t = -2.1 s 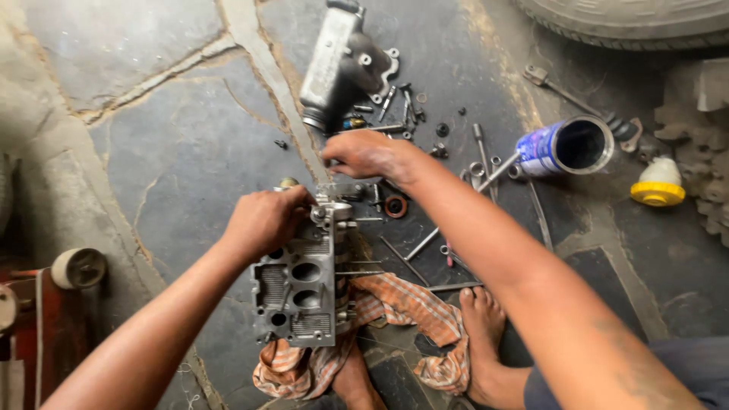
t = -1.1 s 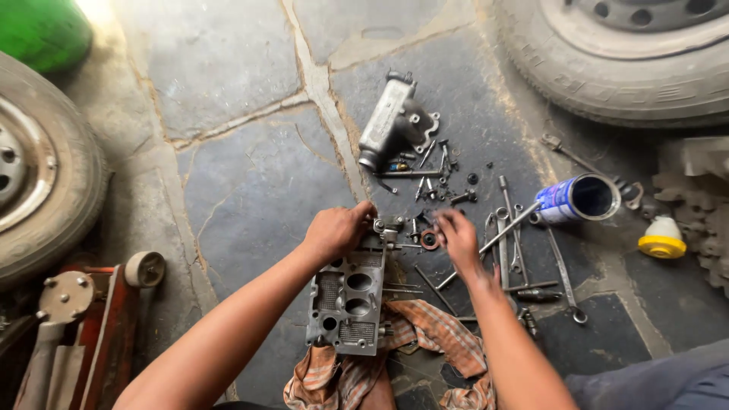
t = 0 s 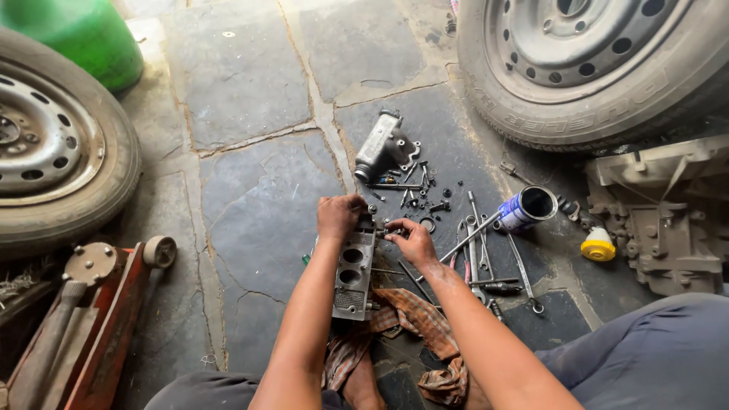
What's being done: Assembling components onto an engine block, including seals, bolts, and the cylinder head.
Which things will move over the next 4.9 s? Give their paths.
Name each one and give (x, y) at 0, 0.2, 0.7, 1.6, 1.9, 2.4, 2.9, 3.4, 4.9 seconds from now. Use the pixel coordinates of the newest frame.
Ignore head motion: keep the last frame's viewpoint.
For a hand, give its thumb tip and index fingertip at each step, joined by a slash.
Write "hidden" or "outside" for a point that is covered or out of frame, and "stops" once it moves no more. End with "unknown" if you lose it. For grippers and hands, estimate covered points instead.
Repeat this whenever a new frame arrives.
left hand: (364, 207)/(363, 206) (365, 205)/(366, 205) (365, 208)/(367, 207) (356, 228)/(359, 214) (356, 225)/(356, 215) stops
right hand: (385, 238)/(386, 226) (383, 231)/(383, 222) (380, 231)/(378, 220) (377, 229)/(377, 221) (381, 225)/(377, 217) (378, 223)/(377, 214) (380, 225)/(372, 216) (374, 231)/(371, 214) (369, 229)/(379, 215)

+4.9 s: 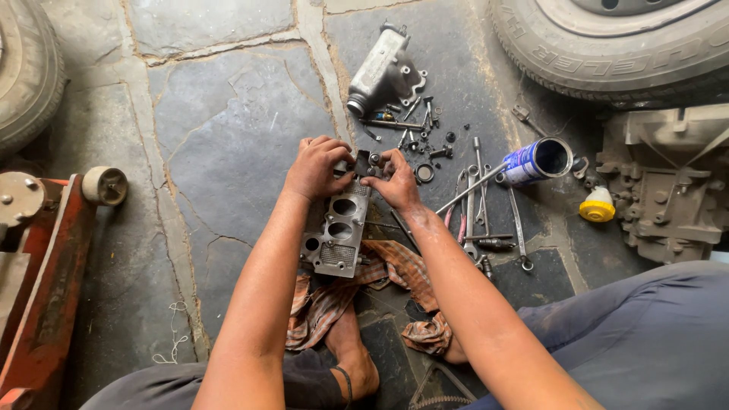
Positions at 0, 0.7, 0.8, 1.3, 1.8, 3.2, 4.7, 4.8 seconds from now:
right hand: (363, 181)/(376, 165) (363, 180)/(374, 165) (364, 183)/(371, 163) (364, 178)/(360, 165) (363, 179)/(369, 166) (364, 173)/(387, 171) (361, 171)/(383, 176) (360, 172)/(381, 175)

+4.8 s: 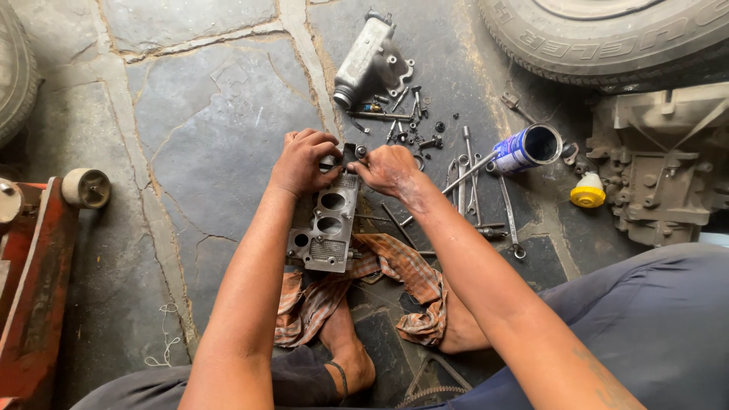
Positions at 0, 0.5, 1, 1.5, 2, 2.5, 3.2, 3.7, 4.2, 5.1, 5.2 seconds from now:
grey metal cylinder head: (328, 212) (328, 211) (328, 209) (333, 204) (356, 190) (348, 186) (341, 185) (348, 187) (354, 188) stops
left hand: (338, 168)/(337, 158) (337, 167)/(336, 158) (338, 166)/(337, 150) (344, 161)/(341, 152) (365, 149)/(363, 139) (356, 143)/(357, 133) (346, 142)/(348, 132) (352, 143)/(353, 133) (361, 143)/(361, 133) stops
right hand: (351, 166)/(372, 168) (374, 177)/(369, 171) (353, 171)/(349, 161) (405, 109)/(404, 100) (422, 227)/(423, 223) (398, 257)/(398, 247) (397, 262)/(397, 250) (428, 262)/(451, 242) (419, 271)/(415, 260) (428, 274)/(433, 258) (438, 265)/(460, 245)

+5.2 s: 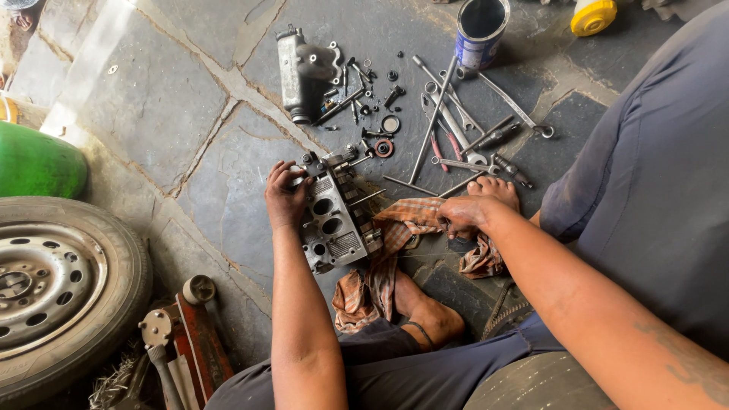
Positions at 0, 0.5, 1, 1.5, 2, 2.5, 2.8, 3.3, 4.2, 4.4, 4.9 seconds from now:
grey metal cylinder head: (329, 214) (331, 224) (337, 226) (330, 234) (331, 234) (331, 235) (332, 234) (332, 234) (334, 234) stops
left hand: (311, 181)/(303, 173) (312, 190)/(302, 183) (320, 194)/(311, 188) (313, 197)/(303, 193) (315, 198)/(305, 194) (314, 199)/(305, 195) (315, 198)/(305, 194) (316, 198)/(306, 194) stops
right hand: (463, 220)/(474, 187) (420, 184)/(419, 187) (355, 173)/(355, 157) (333, 192)/(329, 171) (326, 192)/(325, 179) (329, 193)/(330, 175) (325, 196)/(329, 178) (324, 197)/(329, 174) (325, 195)/(323, 180) (326, 196)/(331, 171) (329, 197)/(335, 175)

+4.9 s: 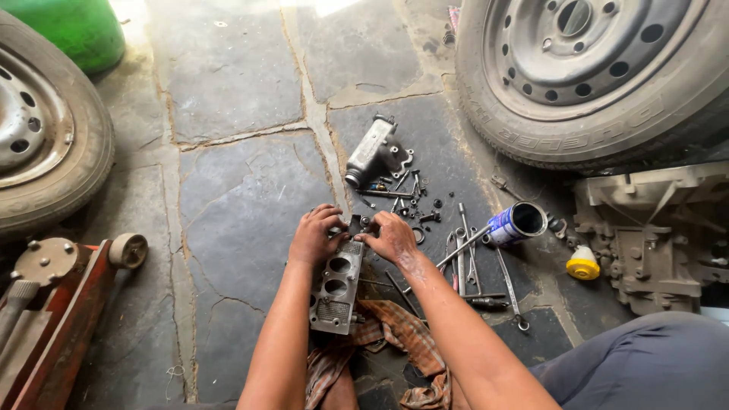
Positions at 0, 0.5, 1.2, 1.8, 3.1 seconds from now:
right hand: (356, 242)/(373, 230) (359, 242)/(377, 229) (366, 249)/(378, 237) (365, 247)/(372, 235) (393, 224)/(390, 218)

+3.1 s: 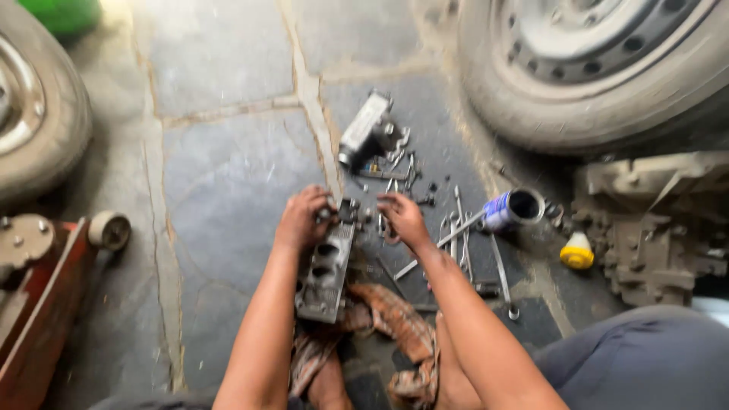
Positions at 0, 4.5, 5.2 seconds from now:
grey metal cylinder head: (325, 262) (340, 224) (325, 244)
right hand: (378, 206)/(376, 200) (486, 242)/(467, 214) (378, 214)/(375, 213)

